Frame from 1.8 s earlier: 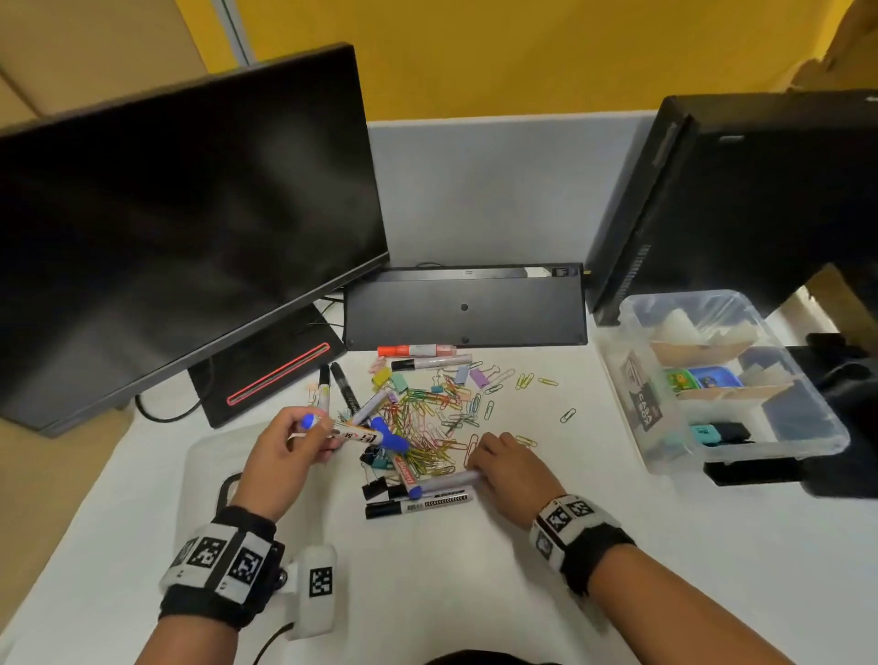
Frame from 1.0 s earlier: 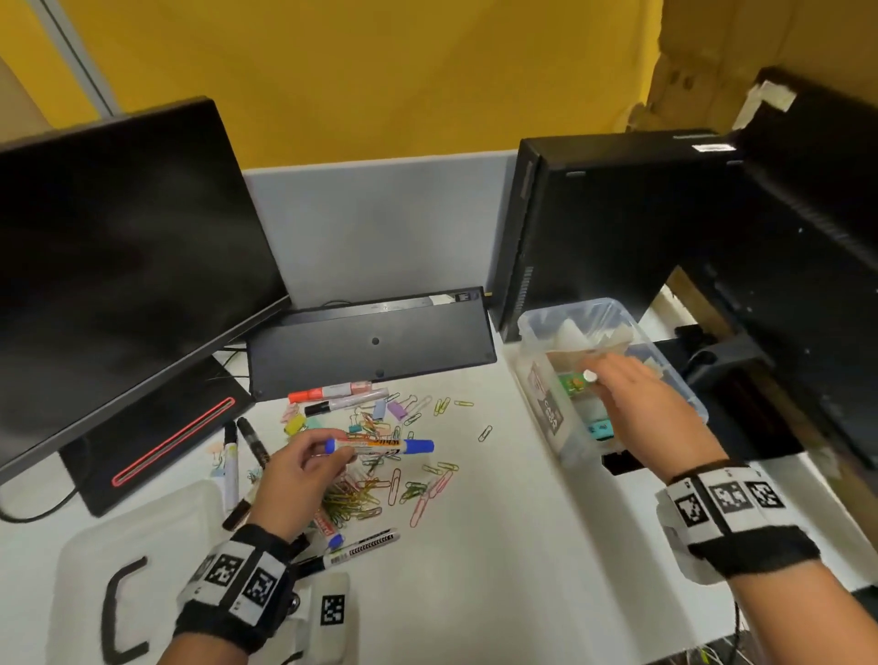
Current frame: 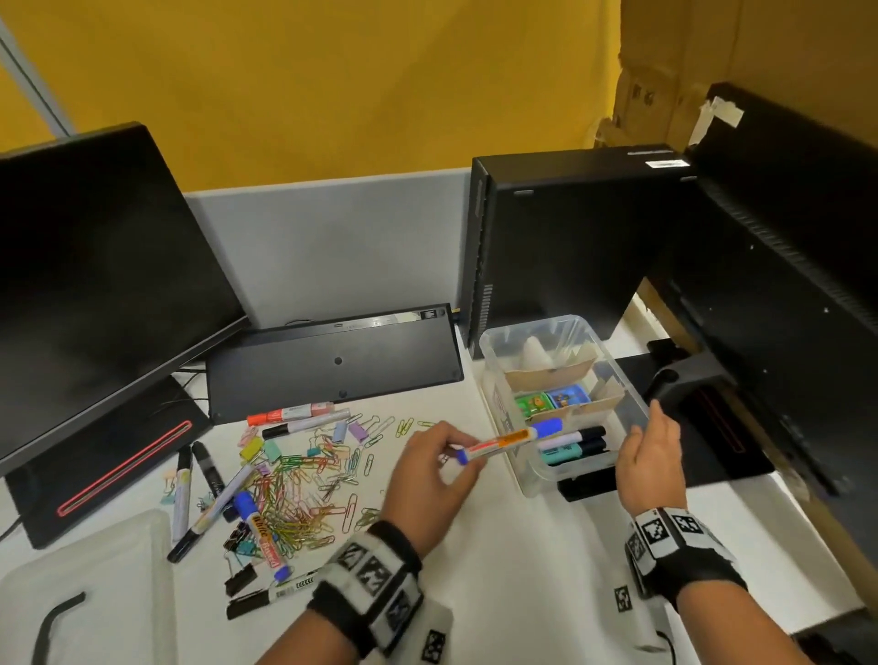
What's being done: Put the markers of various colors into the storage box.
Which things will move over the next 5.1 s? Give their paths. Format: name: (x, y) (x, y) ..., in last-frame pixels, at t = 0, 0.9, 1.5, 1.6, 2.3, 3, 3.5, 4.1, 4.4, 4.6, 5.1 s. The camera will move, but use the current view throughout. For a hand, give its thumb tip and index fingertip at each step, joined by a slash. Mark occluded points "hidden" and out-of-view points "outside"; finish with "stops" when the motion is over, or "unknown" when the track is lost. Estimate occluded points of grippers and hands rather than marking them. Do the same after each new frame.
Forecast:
blue-capped marker: (262, 535) (262, 535) (262, 535) (227, 550) (162, 476) (218, 466) (290, 442) (397, 454) (416, 437) (385, 443) (375, 486)
white marker with black cap: (279, 592) (279, 592) (279, 592) (285, 589) (283, 566) (418, 433) (562, 424) (567, 445) (570, 457) hidden hidden
grey marker with black cap: (213, 511) (213, 511) (213, 511) (213, 511) (199, 509) hidden hidden (409, 483) (451, 469) (537, 422) (560, 444)
left hand: (481, 458)/(476, 450) (350, 504)/(354, 488) (258, 590)/(281, 551) (261, 602)/(283, 567) (195, 470)/(202, 458) (239, 469)/(241, 452) (308, 446)/(315, 422) (414, 463)/(421, 459) (435, 445)/(449, 433) (403, 445)/(414, 427) (373, 483)/(368, 470)
right hand: (635, 430)/(654, 404) (618, 428)/(633, 401) (332, 593)/(328, 580) (334, 604)/(328, 588) (323, 560)/(312, 550) (446, 433)/(440, 402) (579, 437)/(561, 414) (502, 444)/(483, 428) (446, 468)/(438, 450) (527, 427)/(512, 403) (565, 436)/(560, 435)

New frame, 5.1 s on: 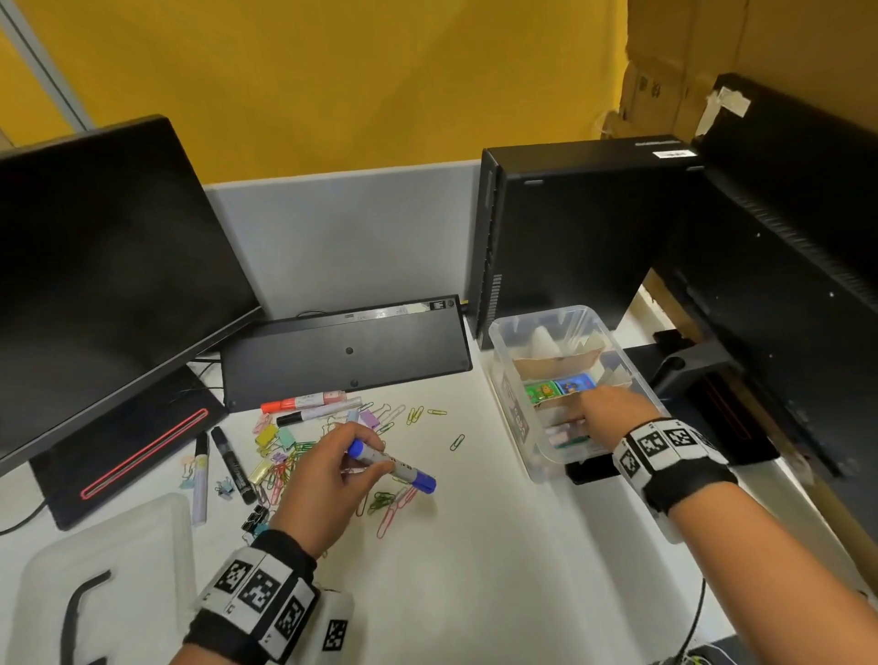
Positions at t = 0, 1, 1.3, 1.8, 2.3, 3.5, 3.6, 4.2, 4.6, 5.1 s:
blue-capped marker: (391, 466) (597, 443) (597, 443) (597, 443) (597, 443) (597, 443) (597, 443) hidden hidden hidden
red-capped marker: (303, 402) (303, 402) (303, 402) (303, 402) (295, 402) (408, 376) (434, 373) (650, 373) (634, 375) (627, 353)
grey marker with black cap: (318, 411) (318, 411) (318, 411) (318, 411) (305, 414) (391, 408) (412, 405) (595, 414) (583, 422) (580, 423)
grey marker with black cap: (200, 477) (200, 477) (200, 477) (200, 477) (201, 459) (247, 424) (281, 420) (427, 443) (401, 445) (385, 452)
black marker: (233, 463) (233, 463) (233, 463) (233, 463) (233, 463) (257, 449) (288, 444) (443, 438) (417, 440) (403, 442)
left hand: (389, 463)/(385, 451) (569, 430)/(561, 442) (471, 461)/(481, 436) (210, 497)/(208, 481) (200, 463)/(183, 473) (259, 434)/(260, 440) (292, 433)/(295, 435) (442, 457)/(441, 457) (420, 458)/(421, 458) (402, 462)/(408, 457)
right hand: (573, 422)/(568, 421) (638, 422)/(653, 395) (625, 421)/(641, 388) (388, 476)/(377, 467) (317, 415)/(303, 392) (385, 403)/(390, 379) (409, 401)/(417, 366) (622, 390)/(653, 368) (625, 398)/(641, 397) (627, 365)/(639, 336)

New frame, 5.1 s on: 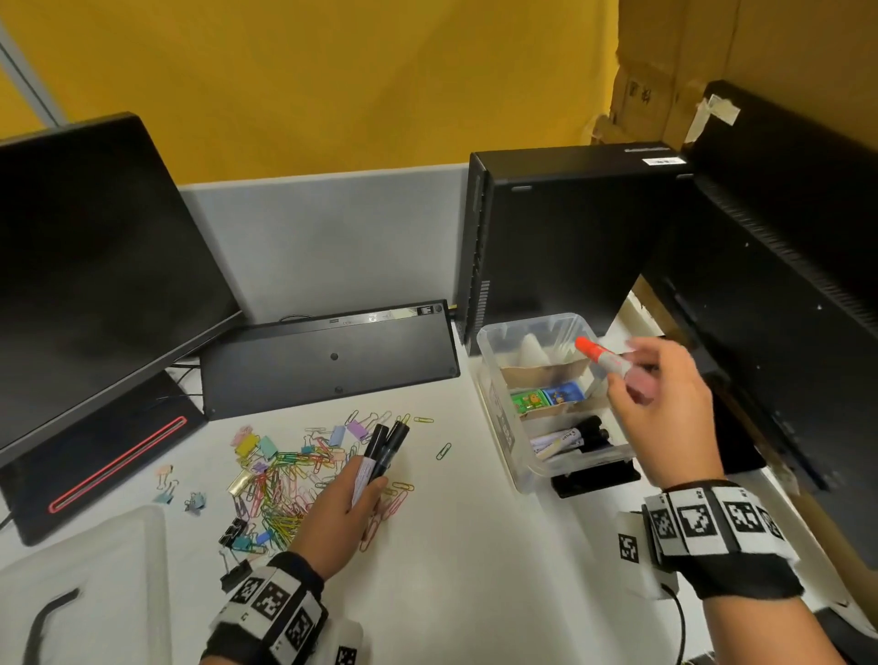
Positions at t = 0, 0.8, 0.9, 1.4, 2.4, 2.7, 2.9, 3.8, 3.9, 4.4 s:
red-capped marker: (615, 365) (563, 426) (558, 432) (545, 451) (545, 450) (541, 436) (545, 434) (562, 428) stops
grey marker with black cap: (368, 465) (355, 467) (357, 467) (373, 460) (363, 468) (361, 469) (366, 464) (360, 467) (366, 469) (482, 457)
black marker: (386, 455) (375, 459) (377, 459) (400, 461) (392, 466) (390, 467) (396, 461) (578, 425) (574, 425) (579, 448)
left hand: (384, 476)/(391, 470) (371, 479)/(378, 473) (372, 481)/(380, 478) (392, 472)/(395, 475) (382, 480)/(388, 483) (379, 482)/(385, 484) (382, 476)/(393, 476) (355, 472)/(381, 480) (358, 477)/(386, 481) (470, 478)/(484, 445)
right hand: (614, 377)/(627, 347) (578, 430)/(558, 413) (567, 438)/(541, 414) (553, 448)/(536, 450) (543, 453)/(545, 454) (559, 425)/(550, 436) (524, 403)/(510, 405) (600, 401)/(624, 400) (594, 402)/(618, 404) (634, 425)/(641, 406)

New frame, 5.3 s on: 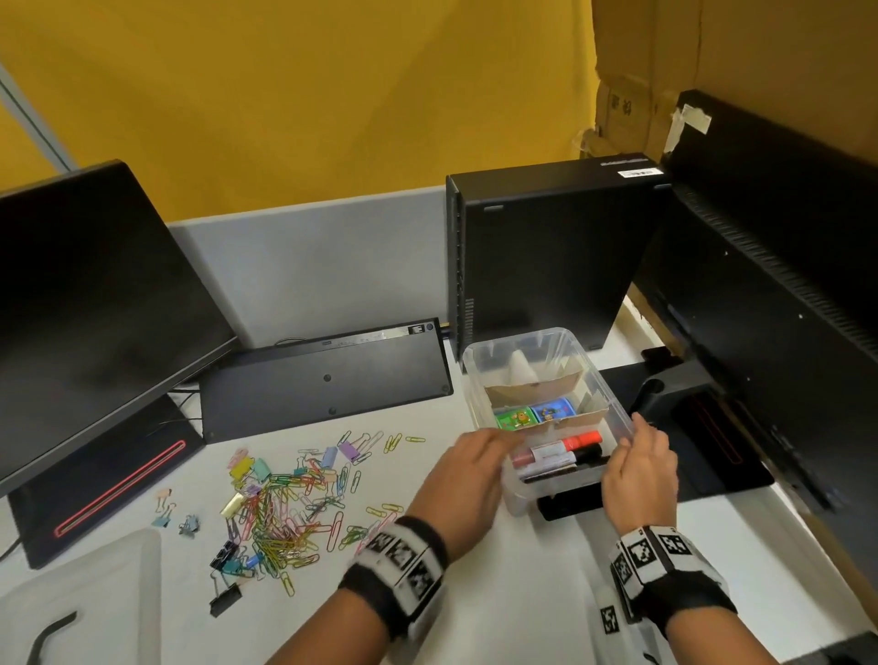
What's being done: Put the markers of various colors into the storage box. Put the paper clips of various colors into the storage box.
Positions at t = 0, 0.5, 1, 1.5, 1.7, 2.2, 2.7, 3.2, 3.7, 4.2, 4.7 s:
clear plastic storage box: (547, 417) (547, 417) (547, 417) (547, 417) (547, 417) (547, 417) (547, 417) (547, 417) (551, 417) (541, 440) (540, 455)
purple binder clip: (348, 450) (348, 450) (343, 446) (363, 438) hidden hidden hidden hidden hidden hidden hidden
light blue binder clip: (329, 457) (329, 457) (297, 453) (262, 448) (197, 463) hidden hidden hidden hidden hidden hidden
pink binder clip: (237, 458) (237, 458) (237, 458) (237, 458) (237, 458) (238, 459) (210, 462) (280, 476) (309, 477) (458, 379) hidden
left hand: (498, 470)/(525, 433) (318, 490)/(324, 464) (324, 456)/(333, 436) (268, 454)/(261, 443) (209, 459)/(211, 445) (228, 470)/(244, 447) (221, 465)/(215, 450) (290, 481)/(289, 462) (321, 485)/(323, 461) (463, 383)/(466, 365) (508, 387)/(529, 369)
right hand: (624, 444)/(636, 418) (415, 460)/(400, 446) (350, 452)/(340, 435) (353, 450)/(348, 437) (340, 462)/(336, 467) (331, 483)/(326, 475) (345, 456)/(352, 452) (550, 352)/(561, 352) (609, 415)/(622, 399) (613, 424)/(599, 398) (608, 424)/(587, 394)

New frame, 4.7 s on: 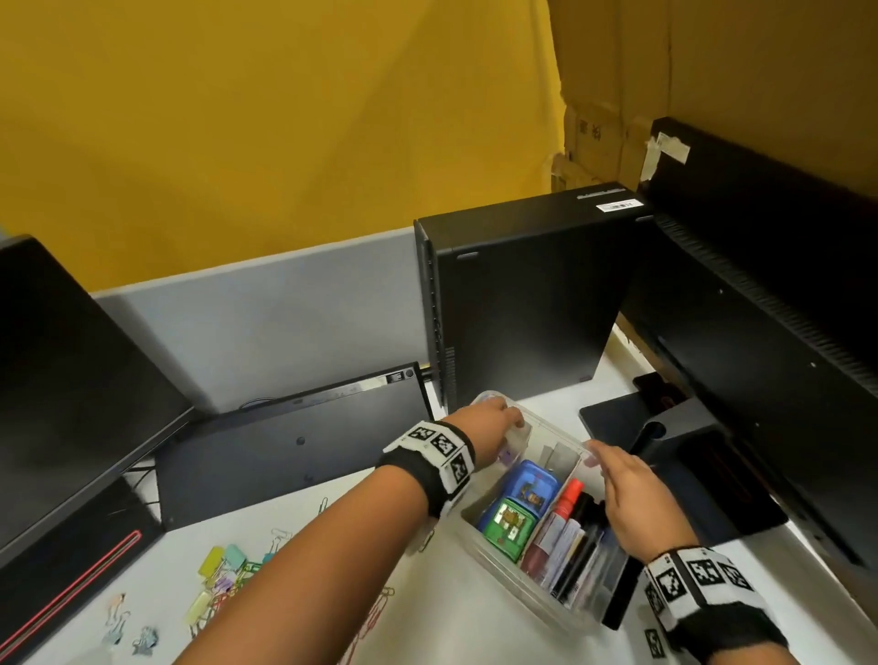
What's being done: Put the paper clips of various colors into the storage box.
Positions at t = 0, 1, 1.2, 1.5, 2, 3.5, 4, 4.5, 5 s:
mint green binder clip: (235, 557) (235, 557) (235, 557) (235, 557) (233, 556) (415, 460) hidden hidden hidden
yellow binder clip: (211, 561) (211, 561) (211, 561) (211, 561) (211, 561) (172, 600) (201, 627) (328, 557) (403, 516)
pale yellow binder clip: (199, 606) (199, 606) (201, 605) (198, 614) (141, 592) (153, 612) (181, 637) (307, 564) hidden
left hand: (499, 444)/(520, 420) (172, 625)/(188, 590) (204, 615)/(209, 581) (201, 625)/(206, 583) (145, 598)/(150, 573) (186, 614)/(175, 587) (217, 639)/(207, 614) (342, 572)/(331, 540) (487, 441)/(486, 406)
right hand: (610, 478)/(584, 443) (281, 567)/(263, 554) (274, 567)/(258, 556) (279, 564)/(270, 554) (249, 568)/(223, 537) (388, 475)/(408, 460) (479, 442)/(488, 441) (585, 492)/(601, 454) (586, 493)/(607, 452)

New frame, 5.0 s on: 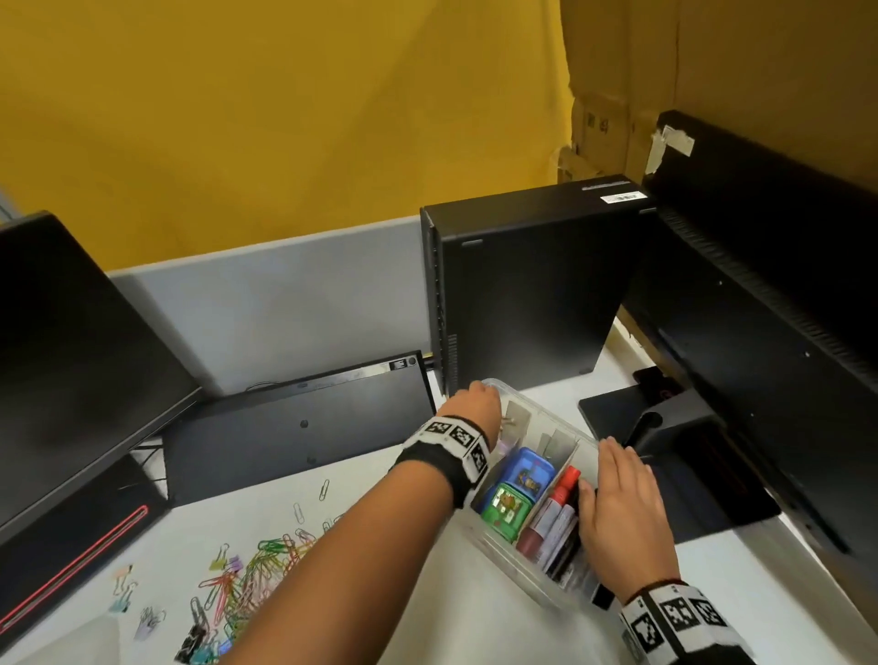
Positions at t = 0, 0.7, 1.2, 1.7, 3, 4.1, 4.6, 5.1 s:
yellow binder clip: (402, 495) (492, 450) hidden hidden hidden hidden hidden hidden
small lilac binder clip: (148, 621) (148, 621) (125, 632) (136, 625) hidden hidden hidden hidden
small orange binder clip: (122, 574) (122, 574) (122, 574) (122, 574) (121, 573) hidden hidden (210, 578)
left hand: (487, 427)/(487, 393) (316, 548)/(329, 522) (122, 659)/(132, 616) (138, 620)/(154, 600) (125, 604)/(117, 590) (136, 562)/(101, 555) (131, 579)/(121, 582) (229, 574)/(227, 566)
right hand: (582, 478)/(604, 440) (526, 494)/(541, 442) (244, 598)/(236, 581) (233, 565)/(225, 561) (219, 575)/(235, 548) (232, 525)/(224, 550) (363, 452)/(349, 465) (493, 388)/(489, 383)

